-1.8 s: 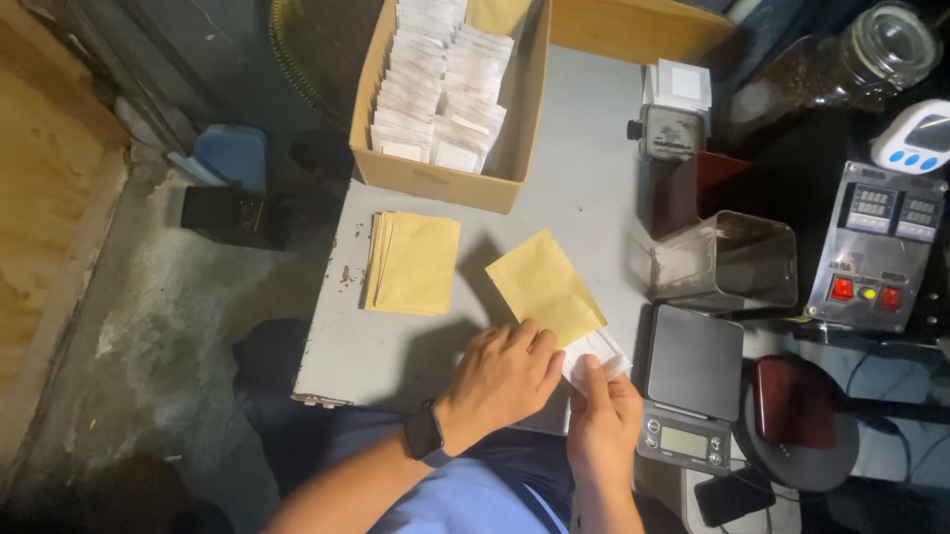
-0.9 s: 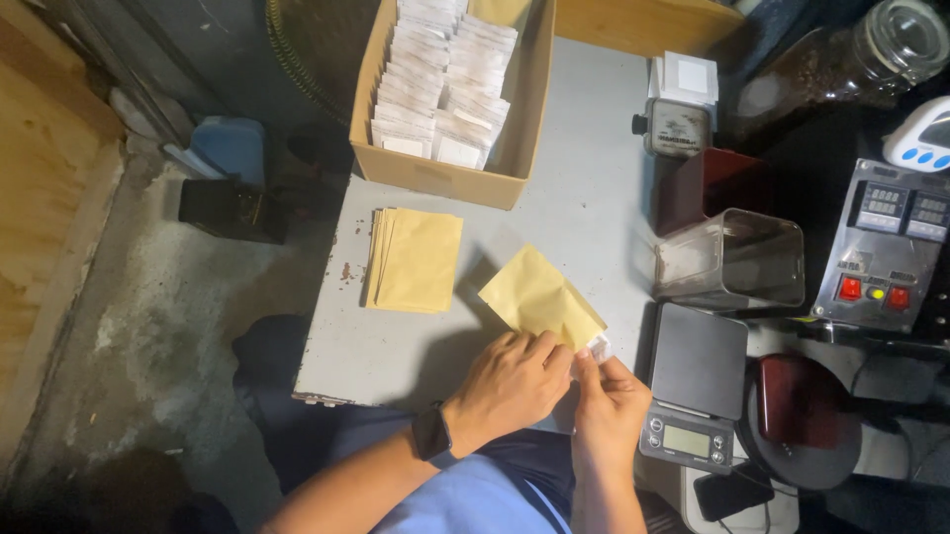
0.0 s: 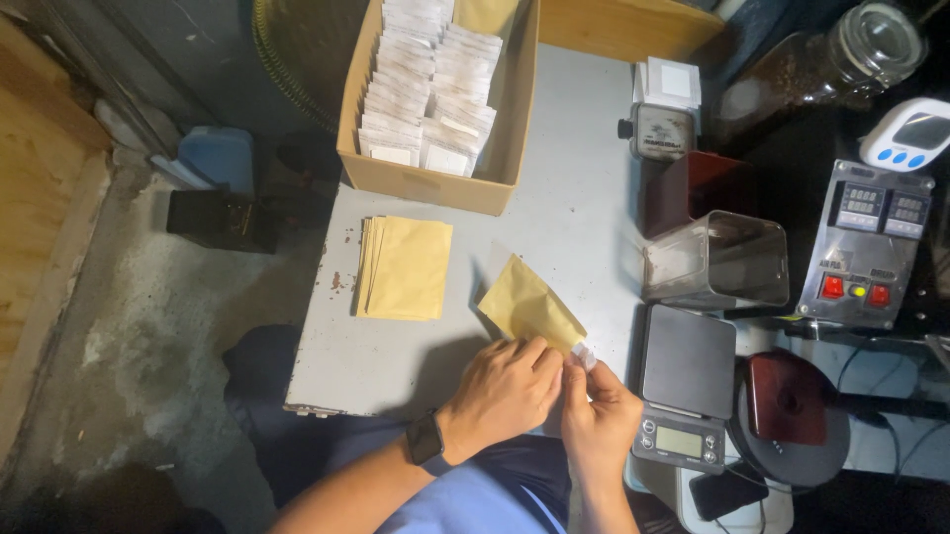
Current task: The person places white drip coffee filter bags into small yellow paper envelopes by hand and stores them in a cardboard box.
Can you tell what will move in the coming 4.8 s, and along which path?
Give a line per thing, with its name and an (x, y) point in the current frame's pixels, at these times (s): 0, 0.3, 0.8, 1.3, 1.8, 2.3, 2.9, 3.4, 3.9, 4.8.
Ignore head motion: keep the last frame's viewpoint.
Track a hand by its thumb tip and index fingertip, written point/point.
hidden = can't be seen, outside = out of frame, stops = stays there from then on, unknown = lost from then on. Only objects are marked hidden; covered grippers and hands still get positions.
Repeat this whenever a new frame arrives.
yellow paper envelope: (530, 309) (530, 310) (527, 310) (527, 311) (527, 311) (527, 312) (526, 315) (536, 323) (536, 340) (549, 400)
left hand: (558, 362)/(539, 380) (558, 364)/(540, 379) (555, 365)/(539, 378) (556, 364)/(538, 379) (556, 365)/(540, 380) (556, 365)/(539, 380) (556, 365)/(540, 382) (561, 375)/(544, 389) (565, 392)/(548, 406) (562, 412)/(555, 349)
right hand: (576, 365)/(562, 376) (577, 366)/(574, 398) (576, 367)/(572, 399) (575, 367)/(570, 394) (576, 366)/(567, 388) (577, 368)/(573, 396) (577, 367)/(572, 360) (568, 365)/(570, 374) (566, 375)/(564, 385) (569, 400)/(567, 416)

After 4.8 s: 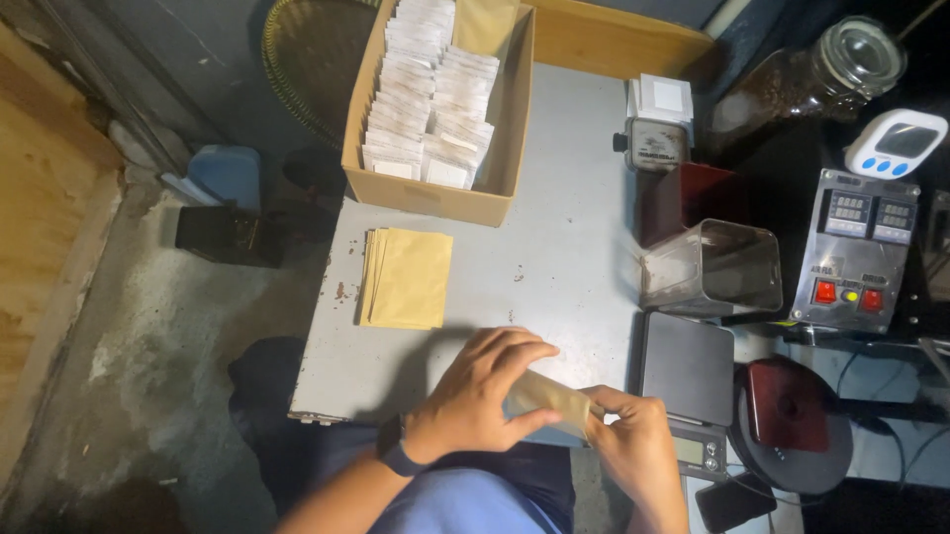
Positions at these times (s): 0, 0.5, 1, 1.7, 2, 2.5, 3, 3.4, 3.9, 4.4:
yellow paper envelope: (549, 405) (537, 412) (536, 373) (536, 363) (531, 357) (533, 359) (520, 366) stops
left hand: (561, 415)/(553, 354) (535, 412)/(528, 400) (531, 382)/(513, 376) (517, 386)/(464, 386) (515, 381)/(450, 381) (510, 381)/(459, 384) (512, 375)/(461, 387) (507, 387)/(454, 387) (497, 381)/(450, 381) (497, 389)/(456, 391)
right hand: (569, 406)/(567, 421) (567, 407)/(556, 409) (523, 404)/(523, 394) (546, 376)/(537, 382) (527, 390)/(524, 394) (534, 383)/(530, 383) (519, 393)/(515, 378) (541, 378)/(535, 375) (513, 399)/(518, 379) (518, 390)/(517, 380)

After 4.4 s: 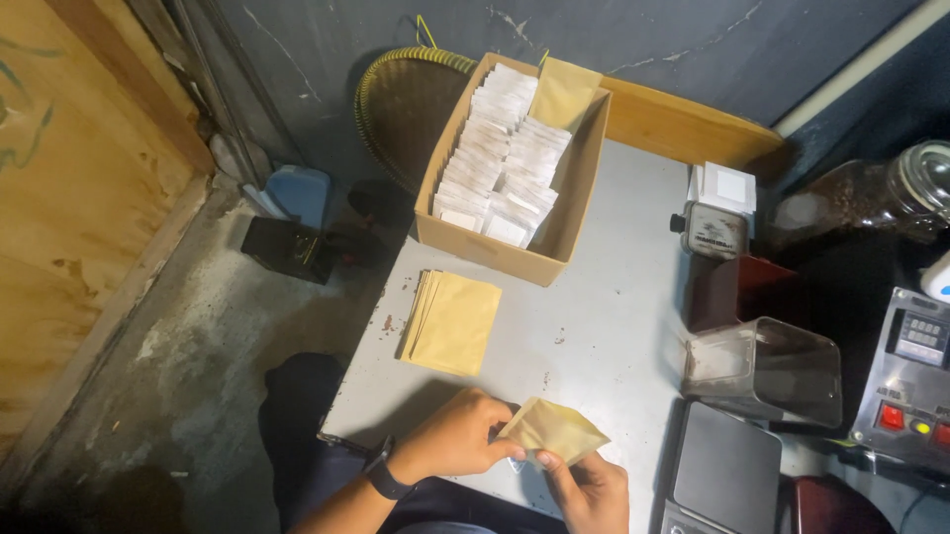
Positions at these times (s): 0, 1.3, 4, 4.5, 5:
yellow paper envelope: (552, 433) (530, 442) (567, 84) (564, 96) (564, 96)
left hand: (523, 451)/(483, 445) (552, 442)/(541, 441) (614, 129)/(617, 124) unknown

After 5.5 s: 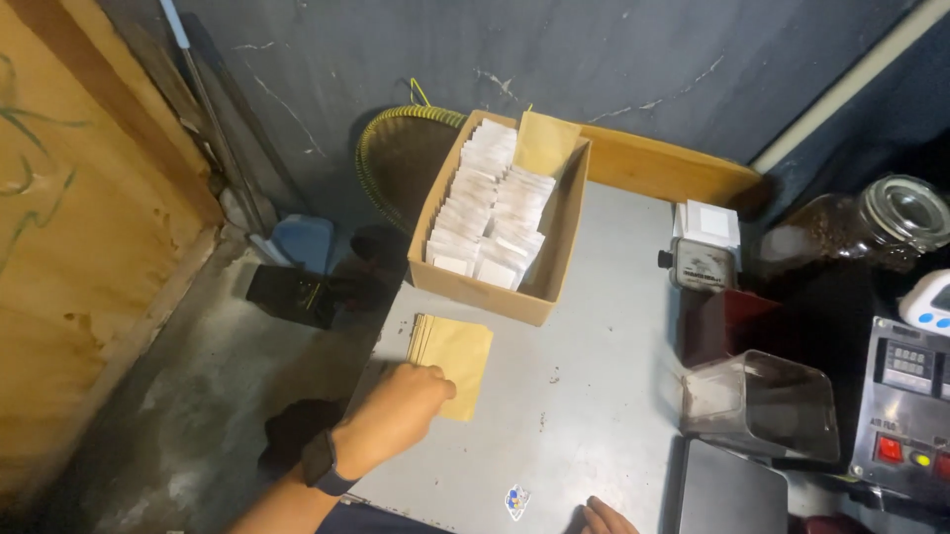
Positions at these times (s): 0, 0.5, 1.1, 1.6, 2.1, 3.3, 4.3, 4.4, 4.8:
yellow paper envelope: (454, 366) (453, 362) (448, 359) (445, 344) (526, 445) (527, 440) (514, 460) stops
white drip coffee filter bag: hidden hidden hidden hidden hidden hidden (568, 445) (568, 473) (561, 490)
left hand: (421, 400)/(433, 412) (421, 394)/(406, 398) (425, 390)/(427, 403) (425, 370)/(420, 383) (526, 497)/(525, 472) (518, 160)/(521, 172) (568, 416)/(577, 422) (571, 449)/(576, 453) (561, 482)/(560, 464)
right hand: (590, 516)/(587, 504) (585, 509)/(583, 499) (550, 489)/(545, 481) (560, 486)/(554, 478) (553, 472)/(572, 440) (557, 467)/(545, 458) (547, 479)/(574, 449) (549, 486)/(551, 472) (553, 506)/(545, 497)

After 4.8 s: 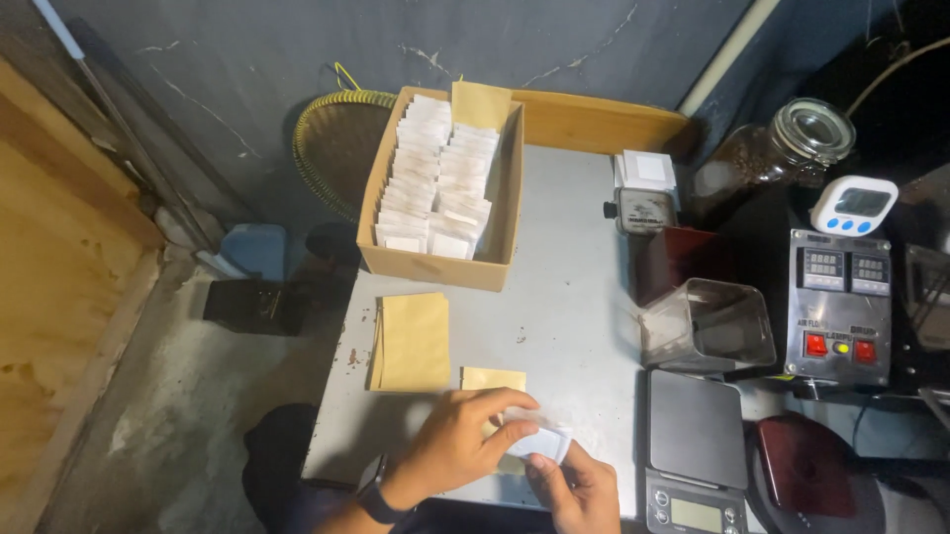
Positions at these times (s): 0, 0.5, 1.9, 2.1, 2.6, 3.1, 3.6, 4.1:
white drip coffee filter bag: (539, 439) (541, 434) (514, 295) (514, 303) (512, 301) (513, 301) (527, 297) (523, 307)
left hand: (535, 429)/(533, 414) (529, 449)/(507, 445) (507, 322)/(494, 309) (507, 326)/(493, 319) (503, 323)/(490, 317) (500, 323)/(495, 314) (500, 340)/(494, 315) (490, 396)/(489, 374)
right hand: (535, 456)/(528, 450) (546, 454)/(534, 453) (507, 317)/(509, 326) (514, 313)/(513, 329) (509, 321)/(509, 333) (509, 315)/(514, 312) (527, 317)/(537, 304) (534, 319)/(534, 308)

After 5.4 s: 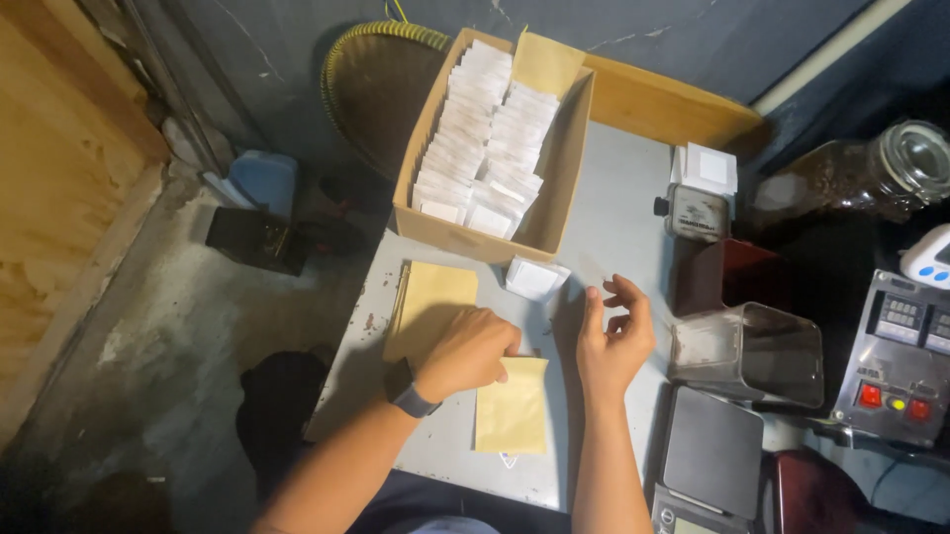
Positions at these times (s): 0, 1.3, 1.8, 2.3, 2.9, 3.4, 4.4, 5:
yellow paper envelope: (511, 405) (509, 306) (504, 325) (506, 322) (508, 324) (507, 323) (491, 272) (531, 295)
left hand: (501, 381)/(508, 358) (542, 325)/(513, 317) (540, 322)/(512, 319) (538, 330)/(521, 324) (536, 328)/(527, 325) (533, 323)/(530, 323) (522, 302)/(511, 313) (537, 320)/(522, 310)
right hand: (594, 288)/(615, 280) (512, 334)/(508, 296) (524, 337)/(517, 296) (519, 342)/(520, 300) (517, 343)/(525, 300) (514, 341)/(524, 295) (537, 323)/(528, 317) (554, 322)/(536, 322)

